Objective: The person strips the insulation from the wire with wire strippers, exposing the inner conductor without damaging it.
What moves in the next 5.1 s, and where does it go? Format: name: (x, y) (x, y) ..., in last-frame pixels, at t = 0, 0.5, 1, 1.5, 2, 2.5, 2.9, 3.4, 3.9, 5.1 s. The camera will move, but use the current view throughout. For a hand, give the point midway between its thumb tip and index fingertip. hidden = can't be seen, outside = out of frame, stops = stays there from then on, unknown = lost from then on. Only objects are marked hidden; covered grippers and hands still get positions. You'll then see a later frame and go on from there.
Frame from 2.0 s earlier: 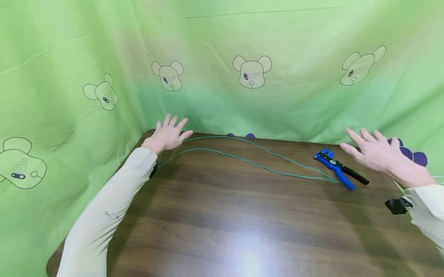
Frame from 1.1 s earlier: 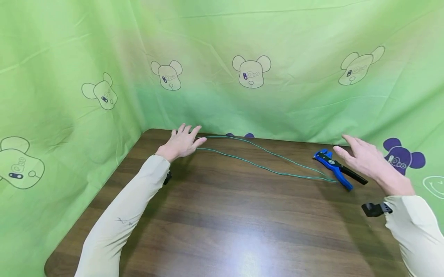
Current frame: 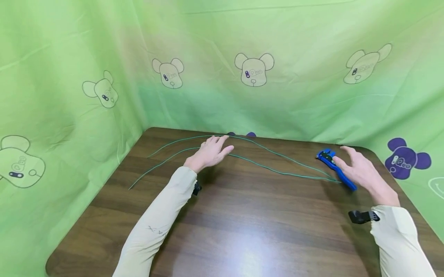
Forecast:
left hand: (242, 140) (251, 146) (266, 149) (275, 156) (286, 163) (291, 169) (299, 172) (310, 177) (323, 183) (318, 188)
right hand: (349, 151) (348, 154) (347, 158) (349, 160) (349, 166) (352, 170) (352, 170) (352, 170) (351, 170) (361, 175)

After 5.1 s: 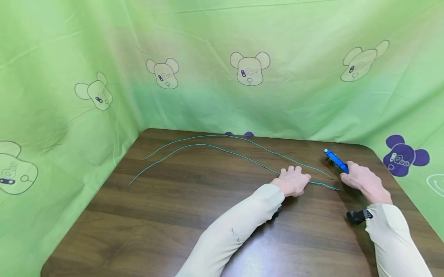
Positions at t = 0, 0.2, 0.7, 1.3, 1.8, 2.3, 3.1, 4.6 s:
blue and black wire stripper: (342, 165) (343, 165) (345, 158) (349, 152) (351, 146) (352, 142) (349, 140) (344, 131)
green insulated wire: (228, 151) (229, 151) (231, 148) (229, 153) (223, 161) (221, 161) (215, 161) (206, 163)
left hand: (316, 187) (318, 186) (318, 188) (323, 187) (322, 190) (320, 185) (313, 184) (308, 162)
right hand: (360, 173) (360, 172) (361, 162) (364, 156) (365, 152) (366, 149) (359, 146) (348, 136)

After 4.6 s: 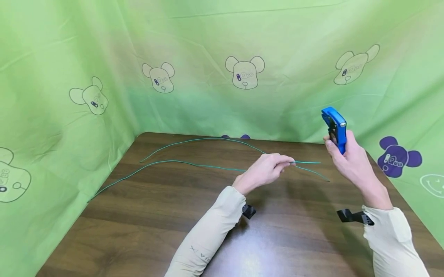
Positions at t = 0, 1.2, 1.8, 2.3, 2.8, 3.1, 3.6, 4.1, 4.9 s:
blue and black wire stripper: (338, 133) (329, 132) (322, 134) (320, 136) (320, 141) (317, 146) (311, 148) (307, 147) (298, 149)
green insulated wire: (203, 166) (196, 165) (191, 164) (185, 163) (180, 161) (179, 161) (178, 162) stops
left hand: (303, 164) (294, 153) (283, 147) (273, 140) (263, 134) (260, 134) stops
right hand: (341, 138) (325, 133) (318, 139) (313, 144) (313, 151) (310, 156) (303, 158) (299, 159) (293, 161)

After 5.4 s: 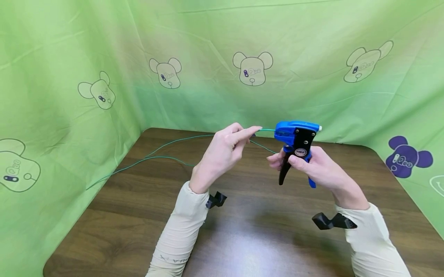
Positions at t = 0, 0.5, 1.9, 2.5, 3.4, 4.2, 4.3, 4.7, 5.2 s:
right hand: (295, 158) (292, 158) (293, 160) (292, 162) (290, 166) stops

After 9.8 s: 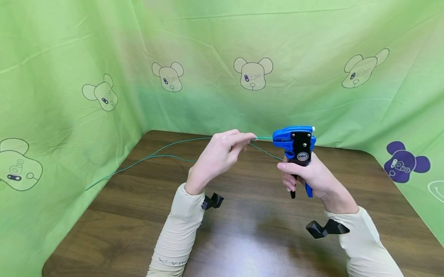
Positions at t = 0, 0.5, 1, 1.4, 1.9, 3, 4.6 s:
blue and black wire stripper: (300, 152) (301, 153) (300, 153) (301, 153) (302, 153) (329, 146) (342, 157)
left hand: (264, 141) (263, 141) (263, 141) (263, 142) (262, 142) (246, 135) (271, 160)
right hand: (296, 170) (296, 169) (296, 170) (298, 170) (298, 170) (321, 162) (332, 170)

